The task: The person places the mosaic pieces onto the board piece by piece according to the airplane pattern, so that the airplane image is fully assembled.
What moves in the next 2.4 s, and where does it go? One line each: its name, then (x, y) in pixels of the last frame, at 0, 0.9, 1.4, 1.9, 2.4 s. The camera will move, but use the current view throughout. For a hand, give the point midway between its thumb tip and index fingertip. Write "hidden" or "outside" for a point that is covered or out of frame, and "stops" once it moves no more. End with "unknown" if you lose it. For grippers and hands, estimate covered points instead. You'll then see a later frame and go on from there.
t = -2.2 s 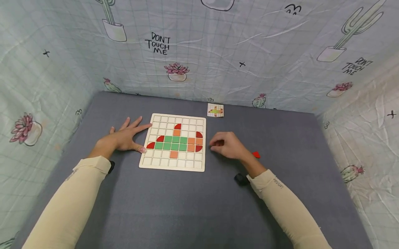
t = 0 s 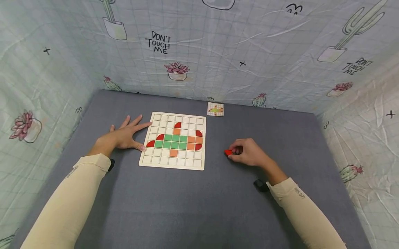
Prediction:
red quarter-circle mosaic piece: (228, 152) (202, 156) (186, 159) (174, 161) (172, 161)
right hand: (229, 156) (202, 159) (186, 162) (174, 163) (172, 164)

